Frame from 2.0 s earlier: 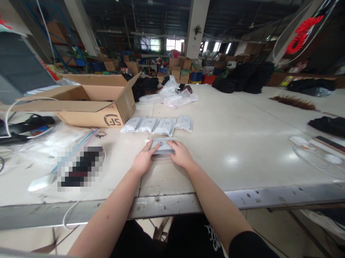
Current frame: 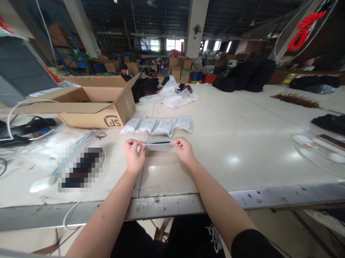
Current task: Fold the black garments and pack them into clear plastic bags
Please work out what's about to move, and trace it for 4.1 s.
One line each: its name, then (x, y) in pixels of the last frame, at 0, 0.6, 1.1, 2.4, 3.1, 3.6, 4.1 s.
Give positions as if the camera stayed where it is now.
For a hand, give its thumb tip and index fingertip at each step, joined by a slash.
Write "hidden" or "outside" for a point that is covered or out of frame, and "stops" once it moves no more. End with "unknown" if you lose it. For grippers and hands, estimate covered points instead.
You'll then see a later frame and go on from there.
frosted plastic garment bag: (159, 145) (155, 145) (153, 143) (152, 143) (154, 143) (162, 141) (168, 145)
left hand: (144, 144)/(143, 144) (158, 150)/(159, 141) (155, 149)/(157, 146) (161, 151)/(159, 151) (157, 148)/(155, 149) (149, 146)/(148, 146) (155, 150)/(156, 151)
right hand: (174, 143)/(173, 143) (167, 147)/(167, 147) (166, 148)/(165, 148) (164, 150)/(162, 151) (167, 146)/(166, 148) (181, 138)/(179, 139) unknown

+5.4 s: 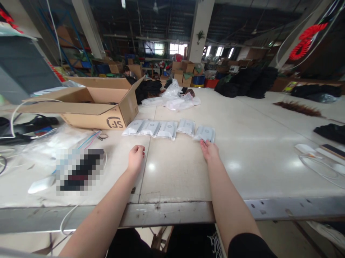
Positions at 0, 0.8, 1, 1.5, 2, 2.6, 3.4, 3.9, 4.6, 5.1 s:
frosted plastic garment bag: (133, 128) (133, 128) (133, 128) (134, 127) (134, 130) (157, 146) (158, 146) (164, 145) (162, 144) (162, 150)
left hand: (143, 148)/(145, 150) (150, 150)/(150, 152) (147, 145)/(147, 146) (147, 139)/(144, 134) (132, 139)/(134, 134) (164, 154)/(165, 153) (146, 147)/(145, 149) (159, 150)/(159, 151) (161, 151)/(161, 152) (150, 146)/(149, 148)
right hand: (206, 139)/(209, 139) (190, 143)/(189, 142) (189, 144)/(187, 143) (189, 144)/(186, 143) (189, 144)/(186, 143) (172, 150)/(170, 145) (179, 143)/(177, 143) (170, 150)/(170, 151) (173, 149)/(171, 143) (176, 153)/(168, 148)

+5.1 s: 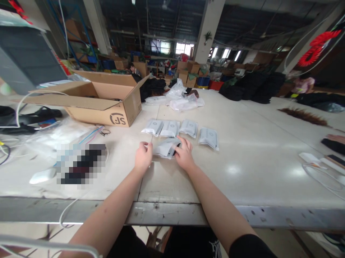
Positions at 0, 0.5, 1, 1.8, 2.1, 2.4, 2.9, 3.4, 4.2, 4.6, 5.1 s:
frosted plastic garment bag: (164, 149) (153, 150) (144, 151) (142, 154) (142, 152) (142, 151) (132, 152) stops
black fabric garment: (174, 149) (170, 151) (184, 147) (182, 147) (182, 148) (181, 145) (175, 148) (165, 157) (168, 150) (169, 151) (167, 154)
right hand: (178, 153)/(170, 148) (175, 151)/(173, 145) (189, 142)/(185, 140) (187, 142)/(182, 141) (186, 142)/(181, 141) (187, 140)/(184, 139) (182, 142)/(182, 139) (172, 148)/(174, 144) (178, 148)/(179, 142) (183, 143)/(184, 141) (180, 145)/(182, 148)

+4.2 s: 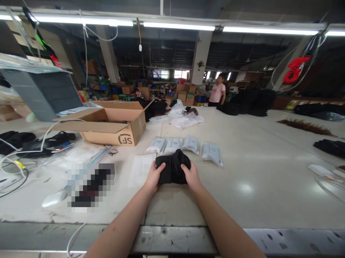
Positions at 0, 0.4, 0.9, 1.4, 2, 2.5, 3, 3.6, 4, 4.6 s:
black fabric garment: (173, 168) (174, 168) (172, 171) (181, 174) (180, 176) (175, 177) (188, 177) (186, 181) (182, 187) (185, 177)
left hand: (166, 163)/(162, 159) (166, 164)/(163, 159) (161, 162)/(162, 160) (171, 168)/(172, 166) (171, 178)/(169, 163) (164, 167)/(154, 155) (162, 175)/(170, 171) (168, 172)/(168, 170) (152, 165)/(161, 169) (162, 173)/(162, 169)
right hand: (182, 164)/(183, 159) (187, 160)/(188, 158) (184, 161)/(186, 165) (194, 158)/(195, 159) (194, 172)/(186, 158) (192, 167)/(190, 168) unknown

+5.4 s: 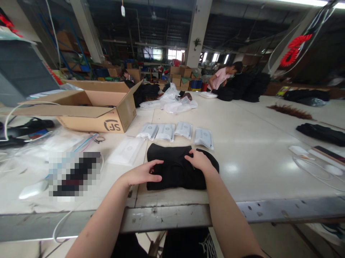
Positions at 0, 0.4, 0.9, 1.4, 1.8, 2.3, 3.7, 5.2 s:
frosted plastic garment bag: (126, 150) (126, 150) (126, 150) (126, 151) (121, 150) (116, 149) stops
frosted plastic garment bag: (148, 131) (148, 131) (148, 131) (148, 131) (148, 131) (148, 131) (161, 151) (150, 149)
left hand: (161, 175)/(164, 163) (153, 165)/(157, 158) (156, 180)/(155, 185) (145, 155)/(141, 149) (134, 152)/(126, 151) (134, 152)/(123, 151) (143, 154)/(144, 151) (148, 157)/(151, 157)
right hand: (186, 156)/(189, 153) (187, 155)/(190, 153) (187, 155)/(191, 154) (161, 171)/(163, 157) (160, 168)/(163, 155) (163, 155)/(164, 153) (175, 148)/(175, 148) (160, 160)/(162, 158)

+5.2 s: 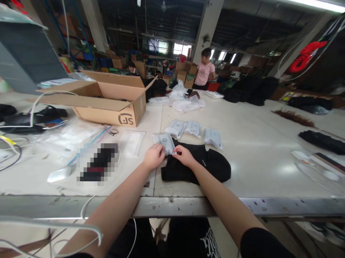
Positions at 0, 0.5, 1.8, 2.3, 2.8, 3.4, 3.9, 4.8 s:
frosted plastic garment bag: (164, 143) (162, 145) (165, 144) (164, 145) (165, 143) (170, 144) (174, 141) (145, 136)
black fabric garment: hidden hidden hidden (171, 146) (168, 143) (171, 147) (177, 144) (181, 157)
left hand: (163, 151)/(165, 151) (172, 160)/(173, 154) (151, 144)/(150, 143) (164, 147)/(157, 140) (157, 141)/(140, 137) (161, 145)/(164, 143) (170, 146)/(170, 141) (135, 141)/(139, 137)
right hand: (173, 154)/(175, 152) (170, 156)/(171, 154) (181, 144)/(180, 145) (176, 147)/(179, 145) (180, 146)/(182, 144) (183, 142)/(187, 144) (176, 151)/(174, 143) (186, 158)/(182, 154)

